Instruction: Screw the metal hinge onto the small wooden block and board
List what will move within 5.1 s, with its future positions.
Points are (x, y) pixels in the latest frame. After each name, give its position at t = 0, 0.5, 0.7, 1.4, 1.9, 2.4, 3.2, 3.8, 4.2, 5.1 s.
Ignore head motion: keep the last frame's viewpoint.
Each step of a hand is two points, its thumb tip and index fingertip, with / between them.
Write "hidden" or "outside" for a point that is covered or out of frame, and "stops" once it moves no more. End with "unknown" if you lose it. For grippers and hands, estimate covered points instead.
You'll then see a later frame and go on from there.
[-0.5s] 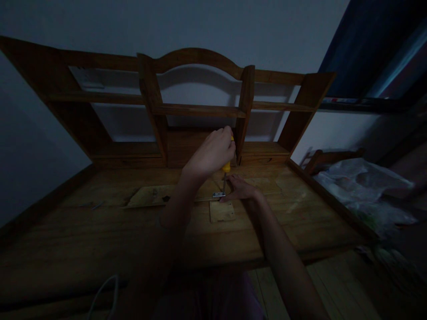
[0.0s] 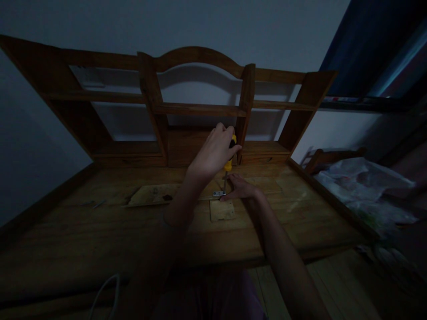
left hand: (240, 147)/(237, 140) (235, 147)/(235, 138) (236, 149)/(238, 141) (239, 148)/(239, 140) (235, 146)/(232, 136) (234, 149)/(232, 142) (232, 148)/(234, 142) (235, 146)/(233, 138) (236, 148)/(235, 142) (233, 144)/(230, 134)

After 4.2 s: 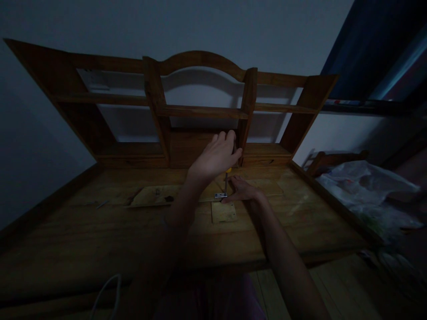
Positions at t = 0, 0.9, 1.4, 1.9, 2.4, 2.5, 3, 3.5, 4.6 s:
left hand: (238, 150)/(237, 144) (236, 146)/(232, 137) (239, 151)/(235, 142) (236, 154)/(234, 142) (232, 153)/(236, 142) (232, 153)/(237, 141) (223, 154)/(241, 141) (240, 150)/(240, 142) (234, 146)/(239, 141)

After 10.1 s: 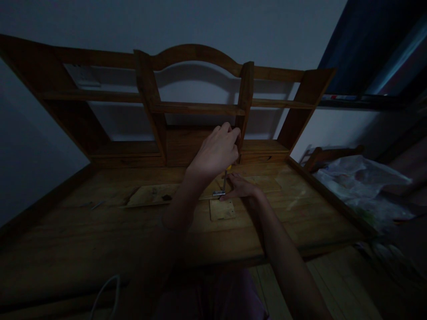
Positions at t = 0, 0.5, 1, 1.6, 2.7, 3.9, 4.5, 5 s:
left hand: (231, 145)/(240, 141) (229, 146)/(241, 144) (239, 144)/(239, 142) (239, 143)/(231, 136) (240, 148)/(237, 139) (232, 149)/(238, 141) (237, 145)/(232, 137) (233, 142)/(234, 134)

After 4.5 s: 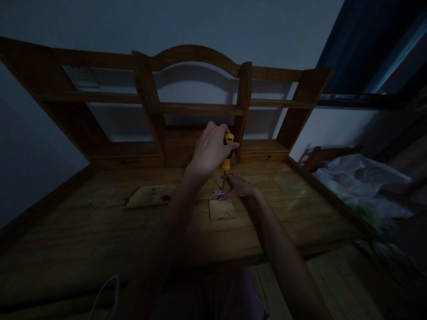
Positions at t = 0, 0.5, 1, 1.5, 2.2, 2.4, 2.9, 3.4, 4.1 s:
left hand: (235, 145)/(231, 137) (231, 141)/(233, 134) (237, 152)/(226, 142) (234, 156)/(236, 139) (234, 145)/(234, 133) stops

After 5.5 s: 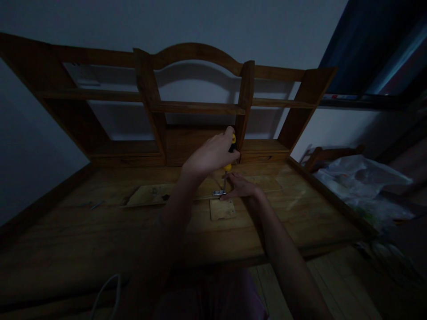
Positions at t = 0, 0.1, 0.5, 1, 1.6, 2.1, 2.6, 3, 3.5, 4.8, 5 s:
left hand: (237, 152)/(237, 141) (238, 151)/(236, 141) (235, 147)/(237, 139) (236, 143)/(235, 140) (239, 146)/(235, 140) (238, 143)/(235, 139) (232, 143)/(232, 135) (234, 144)/(229, 142) (231, 143)/(235, 139) (240, 145)/(242, 137) (238, 146)/(240, 140)

